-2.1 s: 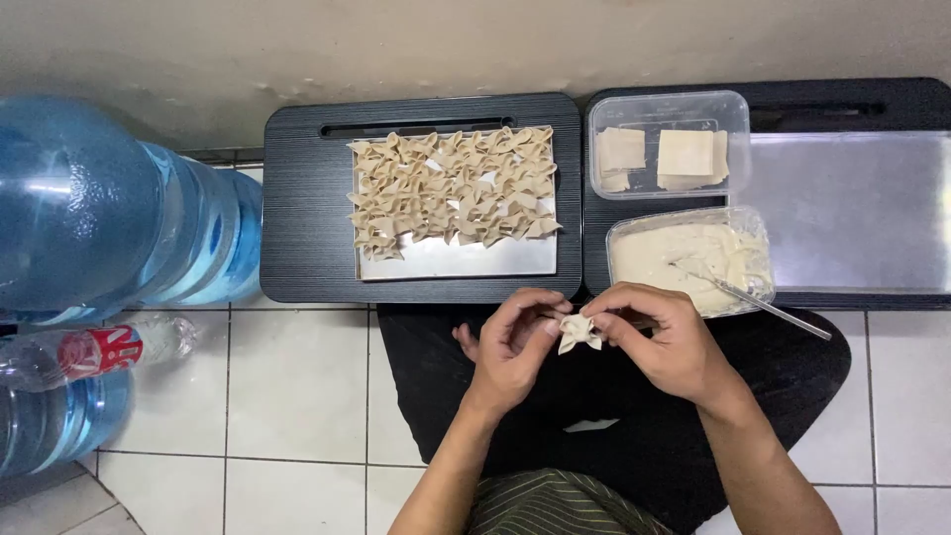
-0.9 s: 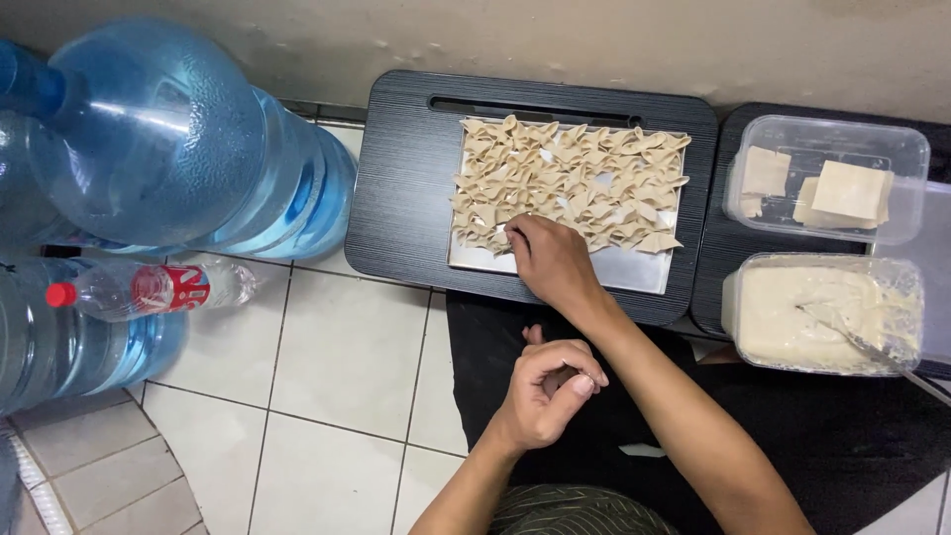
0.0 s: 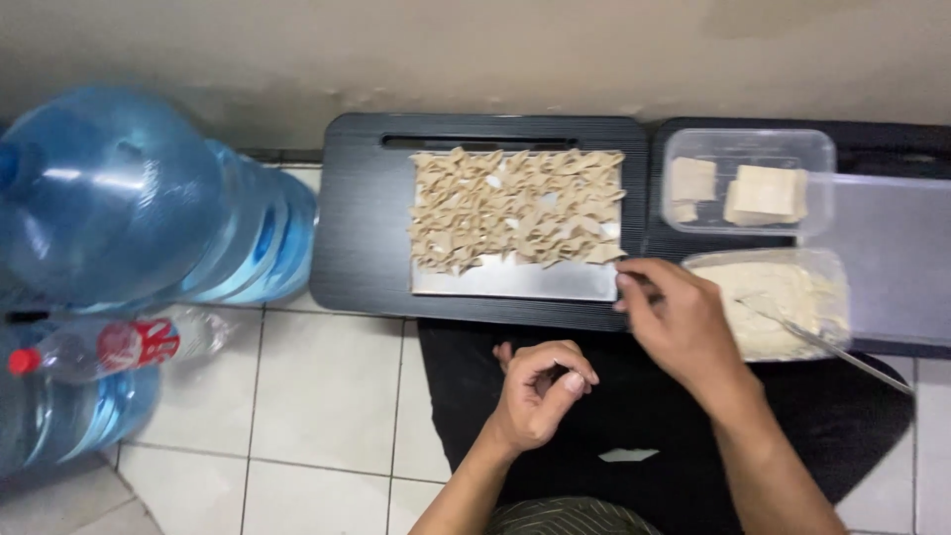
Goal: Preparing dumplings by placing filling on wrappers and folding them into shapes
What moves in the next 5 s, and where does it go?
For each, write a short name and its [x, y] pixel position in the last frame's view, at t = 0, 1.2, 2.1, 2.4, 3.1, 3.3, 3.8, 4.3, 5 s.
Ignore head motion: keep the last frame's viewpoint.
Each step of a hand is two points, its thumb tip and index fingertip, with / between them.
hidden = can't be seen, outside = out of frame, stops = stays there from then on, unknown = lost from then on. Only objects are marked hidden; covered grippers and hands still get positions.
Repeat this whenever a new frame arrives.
square dumpling wrapper: [765, 190] [757, 191] [784, 230] [694, 340] [670, 302] [680, 302] stops
metal fork: [826, 346] [826, 346] [826, 346] [826, 346] [791, 330] [821, 323] [917, 351] [817, 349] [810, 353]
left hand: [581, 381]/[591, 383] [623, 367]/[633, 375] [676, 357]/[695, 326] [684, 326]/[704, 300] [660, 294]/[672, 261] [674, 295]/[681, 262] [677, 293]/[684, 260] stops
right hand: [625, 287]/[621, 271] [770, 210]/[764, 183] [801, 248]/[796, 246] [735, 394]/[739, 364] [813, 351]/[794, 336] [847, 347]/[831, 325] outside/[942, 357] [837, 355]/[826, 351] [835, 366]/[821, 352]

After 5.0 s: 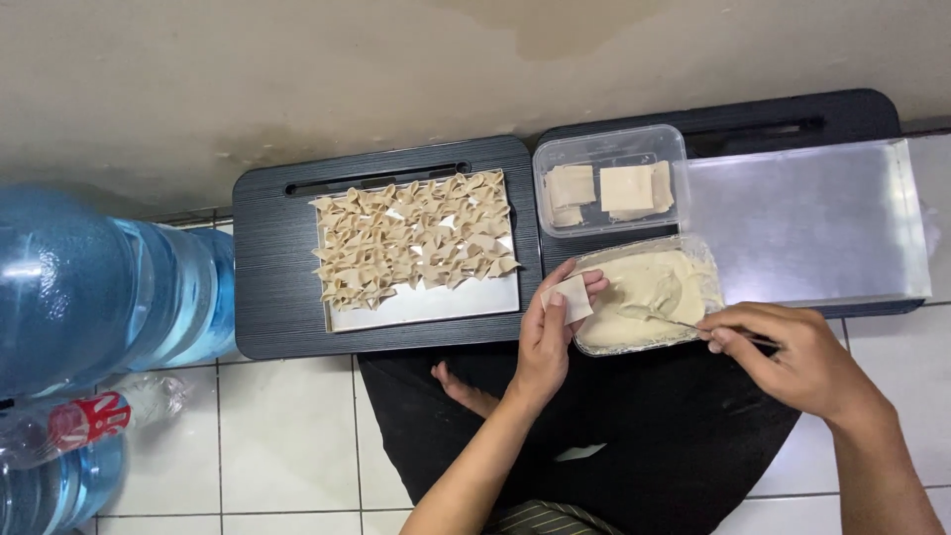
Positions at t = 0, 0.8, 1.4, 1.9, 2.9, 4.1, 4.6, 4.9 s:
metal fork: [698, 328] [699, 309] [795, 305] [754, 308] [753, 293] [769, 320] [733, 309] [706, 300]
right hand: [719, 338]/[707, 327] [717, 313]/[703, 301] [823, 304]/[810, 292] [784, 323]/[777, 306] [800, 289]/[778, 286] [807, 322]/[784, 310] [752, 324]/[738, 307] [732, 295]/[710, 292]

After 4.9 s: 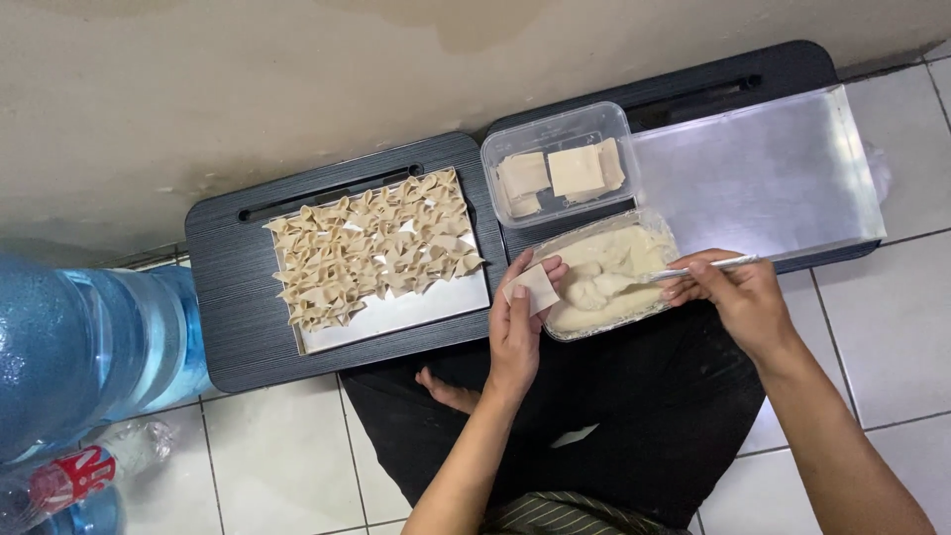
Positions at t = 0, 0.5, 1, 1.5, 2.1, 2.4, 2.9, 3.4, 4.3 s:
metal fork: [670, 273] [743, 258] [821, 257] [710, 293] [670, 273] [674, 265] [724, 253] [783, 250] [758, 276]
right hand: [694, 265]/[674, 265] [799, 245]/[769, 242] [902, 250]/[857, 244] [730, 297]/[714, 283] [684, 265]/[664, 269] [706, 249]/[685, 255] [775, 238]/[750, 237] [850, 234]/[817, 230] [801, 281]/[780, 265]

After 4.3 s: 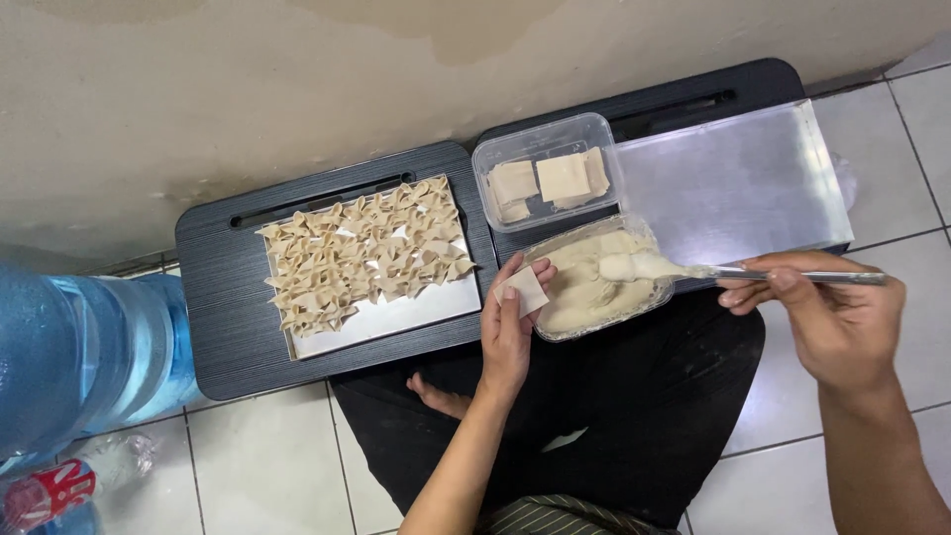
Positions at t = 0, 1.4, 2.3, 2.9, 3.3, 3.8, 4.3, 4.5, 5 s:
square dumpling wrapper: [523, 291] [527, 292] [523, 292] [529, 292] [549, 295] [548, 294] [547, 290] [547, 291] [537, 285]
metal fork: [734, 272] [660, 278] [694, 258] [741, 248] [754, 251] [786, 244] [795, 240] [787, 244] [679, 275]
left hand: [510, 288]/[520, 253] [512, 287]/[522, 255] [510, 288]/[520, 256] [522, 293]/[533, 258] [538, 295]/[548, 256] [532, 297]/[552, 273] [527, 296]/[557, 286] [528, 297]/[555, 286] [521, 292]/[547, 291]
right hand: [773, 275]/[754, 261] [673, 279]/[661, 273] [740, 248]/[716, 245] [796, 234]/[765, 233] [803, 239]/[775, 236] [843, 231]/[812, 225] [855, 225]/[819, 221] [846, 228]/[813, 224] [701, 282]/[685, 269]

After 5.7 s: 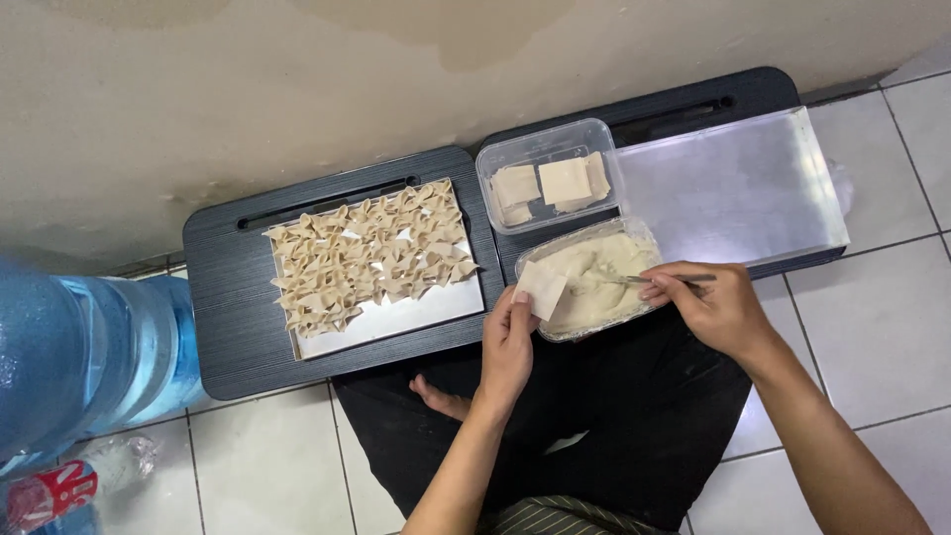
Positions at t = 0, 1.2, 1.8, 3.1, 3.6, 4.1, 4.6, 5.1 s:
metal fork: [648, 279] [747, 230] [777, 252] [755, 274] [698, 283] [681, 292] [678, 300] [659, 318]
right hand: [656, 276]/[643, 276] [804, 213]/[771, 212] [813, 238]/[794, 236] [825, 271]/[789, 261] [730, 286]/[718, 270] [711, 293]/[696, 283] [713, 321]/[700, 309] [698, 346]/[682, 330]

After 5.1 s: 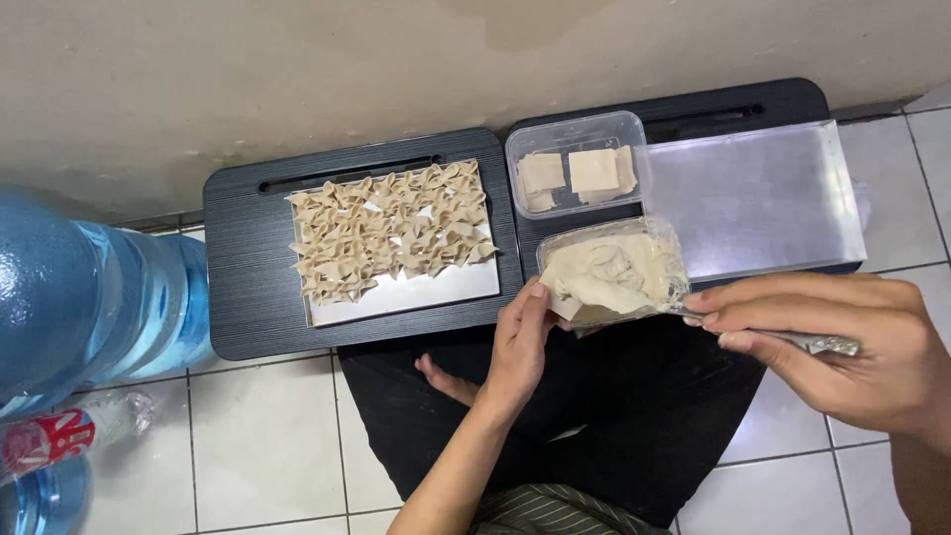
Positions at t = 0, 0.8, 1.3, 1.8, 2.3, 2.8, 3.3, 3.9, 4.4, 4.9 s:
square dumpling wrapper: [565, 290] [560, 289] [552, 284] [561, 283] [557, 281] stops
metal fork: [697, 315] [676, 306] [690, 290] [674, 284] [676, 289] [682, 275] [686, 272] [686, 276] [685, 265] [688, 264]
left hand: [540, 289]/[571, 296] [536, 288]/[570, 287] [529, 289]/[561, 274] [545, 286]/[570, 284] [540, 284]/[561, 275] [538, 283]/[562, 279] [540, 283]/[565, 281] [537, 283]/[563, 282] [536, 280]/[563, 278] [538, 283]/[563, 290]
right hand: [735, 346]/[721, 328] [745, 342]/[696, 325] [757, 307]/[720, 280] [740, 308]/[709, 284] [736, 314]/[728, 306] [751, 283]/[752, 284] [757, 278]/[761, 281] [748, 287]/[749, 287] [763, 280]/[765, 279] [773, 280]/[773, 279]

